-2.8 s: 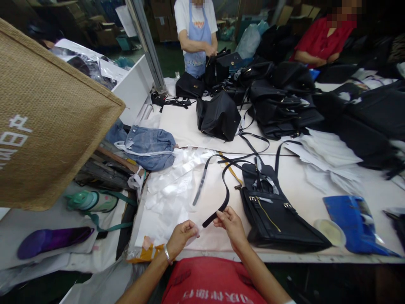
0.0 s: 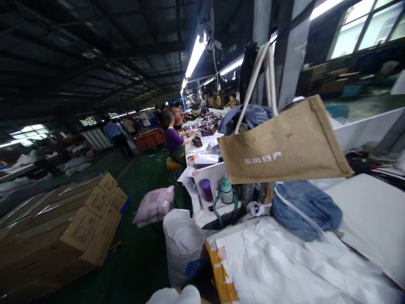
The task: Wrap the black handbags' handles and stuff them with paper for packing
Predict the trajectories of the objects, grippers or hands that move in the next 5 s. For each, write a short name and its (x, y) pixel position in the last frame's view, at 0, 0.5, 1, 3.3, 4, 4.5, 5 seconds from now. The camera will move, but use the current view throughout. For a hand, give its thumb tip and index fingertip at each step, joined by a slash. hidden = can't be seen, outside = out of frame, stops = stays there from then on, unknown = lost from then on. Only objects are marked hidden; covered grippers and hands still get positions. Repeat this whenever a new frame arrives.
left hand: (274, 279)/(286, 299) outside outside outside outside outside outside

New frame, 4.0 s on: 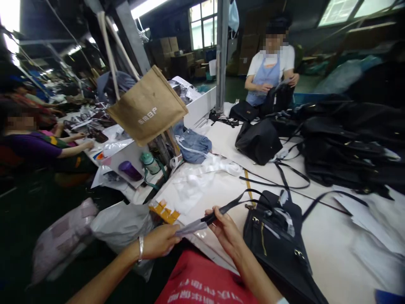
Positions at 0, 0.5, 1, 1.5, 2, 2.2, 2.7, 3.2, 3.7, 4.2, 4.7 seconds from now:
black handbag with gold zipper and buckles: (278, 243) (290, 253) (287, 240) (286, 234) (299, 242) (300, 243) (305, 242) (300, 242) (297, 238) (295, 240) (302, 240)
clear plastic strap sleeve: (189, 229) (202, 247) (204, 232) (211, 224) (221, 224) (229, 225) (249, 219) (254, 213) (264, 212) (262, 208) (267, 207)
left hand: (184, 239)/(182, 242) (213, 235)/(214, 243) (213, 219)/(212, 231) (217, 212)/(214, 218) (222, 215)/(218, 222) (230, 216)/(225, 222) (249, 212)/(243, 216) (256, 206)/(250, 210) (263, 205)/(257, 210) (261, 202)/(257, 206) (265, 202)/(261, 206)
right hand: (219, 210)/(214, 208) (226, 221)/(222, 221) (239, 206)/(234, 205) (240, 204)/(235, 204) (256, 206)/(248, 205) (253, 212)/(243, 211) (268, 215)/(256, 215) (267, 214)/(264, 221) (273, 212)/(271, 220) (277, 202)/(274, 207) (285, 207)/(280, 206)

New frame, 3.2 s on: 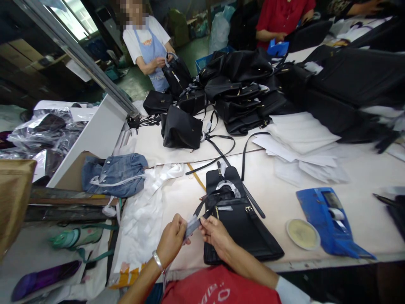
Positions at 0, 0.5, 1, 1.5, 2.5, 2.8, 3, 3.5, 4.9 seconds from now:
black handbag with gold zipper and buckles: (235, 221) (235, 215) (236, 216) (238, 214) (238, 219) (238, 219) (237, 219) (241, 211) (238, 209)
clear plastic strap sleeve: (190, 228) (201, 214) (199, 210) (202, 207) (209, 201) (211, 199) (215, 198) (212, 214) (206, 215)
left hand: (188, 221)/(186, 228) (196, 210)/(195, 217) (194, 207)/(194, 213) (197, 203)/(197, 210) (208, 196)/(206, 201) (209, 194)/(208, 199) (214, 194)/(213, 198) (218, 192)/(217, 197) (220, 202)/(217, 205)
right hand: (202, 218)/(205, 224) (209, 207)/(211, 215) (210, 191)/(212, 194) (217, 192)/(214, 192) (216, 195)/(214, 196) (222, 192)/(219, 194) (224, 190)/(221, 192) (233, 186)/(228, 185) (228, 192)/(221, 186)

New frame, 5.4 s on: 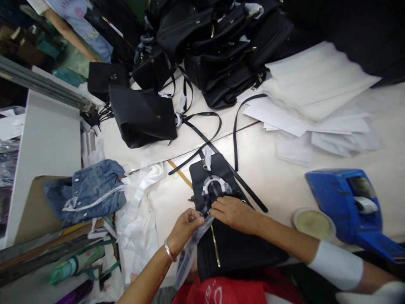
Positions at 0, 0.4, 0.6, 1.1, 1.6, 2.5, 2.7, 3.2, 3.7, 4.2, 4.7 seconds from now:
black handbag with gold zipper and buckles: (230, 232) (229, 230) (230, 229) (229, 228) (228, 227) (230, 227) (230, 226) (230, 226) (229, 223) (229, 225) (225, 231)
clear plastic strap sleeve: (190, 247) (186, 240) (185, 238) (185, 235) (187, 231) (186, 246) (187, 242) (189, 238) (189, 249) (187, 233) (183, 232)
left hand: (204, 219)/(199, 220) (192, 210)/(191, 203) (187, 208)/(187, 207) (192, 201)/(192, 206) (196, 196)/(195, 197) (206, 193)/(208, 192) (202, 192)/(203, 190) (201, 208)/(201, 211) (214, 195)/(213, 196) (182, 221)/(182, 212) (175, 273)/(176, 280)
right hand: (217, 216)/(214, 215) (209, 196)/(201, 193) (205, 198)/(205, 199) (202, 200)/(203, 200) (207, 194)/(206, 195) (210, 189)/(206, 188) (210, 188)/(206, 187) (215, 195)/(215, 197) (222, 192)/(211, 186) (219, 192)/(215, 192) (216, 200)/(211, 195)

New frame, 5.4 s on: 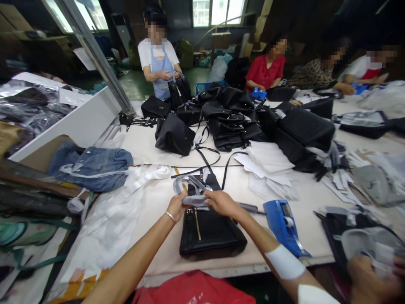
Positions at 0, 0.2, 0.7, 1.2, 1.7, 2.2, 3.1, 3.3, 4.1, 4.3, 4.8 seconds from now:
black handbag with gold zipper and buckles: (210, 224) (209, 224) (206, 223) (202, 228) (207, 219) (200, 223) (186, 233) (180, 236) (182, 245) (184, 240) (181, 240)
clear plastic strap sleeve: (190, 193) (183, 199) stops
small white wrapping sheet: hidden hidden hidden hidden (265, 182) (243, 182) (175, 224) (170, 224) (173, 221) (171, 222) (166, 222)
left hand: (186, 189)/(187, 196) (185, 209)/(183, 211) (185, 229)/(184, 216) (182, 232)/(182, 223) (187, 229)/(185, 229) unknown
right hand: (206, 202)/(206, 202) (205, 201)/(203, 201) (229, 219)/(227, 213) (250, 204)/(244, 200) (255, 181)/(259, 180) (250, 187)/(246, 183) (174, 235)/(172, 226) (171, 227)/(174, 216) (173, 225)/(179, 213) (173, 223)/(182, 204) (171, 211)/(174, 211)

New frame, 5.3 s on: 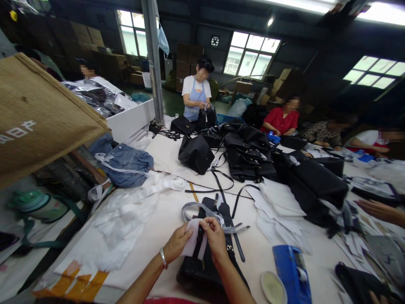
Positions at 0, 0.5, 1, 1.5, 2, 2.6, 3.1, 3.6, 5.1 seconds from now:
black handbag with gold zipper and buckles: (209, 253) (214, 258) (209, 258) (208, 258) (208, 258) (210, 255) (213, 256) (218, 258) (234, 258)
small white wrapping sheet: (194, 236) (198, 233) (202, 236) (202, 240) (202, 238) (203, 230) (205, 228) (214, 224) (218, 251)
left hand: (195, 229)/(199, 222) (202, 229)/(203, 219) (204, 231)/(205, 222) (206, 240)/(208, 232) (205, 236)/(209, 231) (207, 235)/(208, 227) (206, 229)/(208, 228) (214, 231)/(215, 229) (228, 247)/(222, 242)
right hand: (204, 222)/(204, 223) (207, 222)/(208, 216) (210, 226)/(204, 221) (210, 230)/(204, 224) (207, 230)/(202, 224) (209, 225)/(205, 229) (212, 225)/(210, 228) (217, 222)/(218, 230) outside

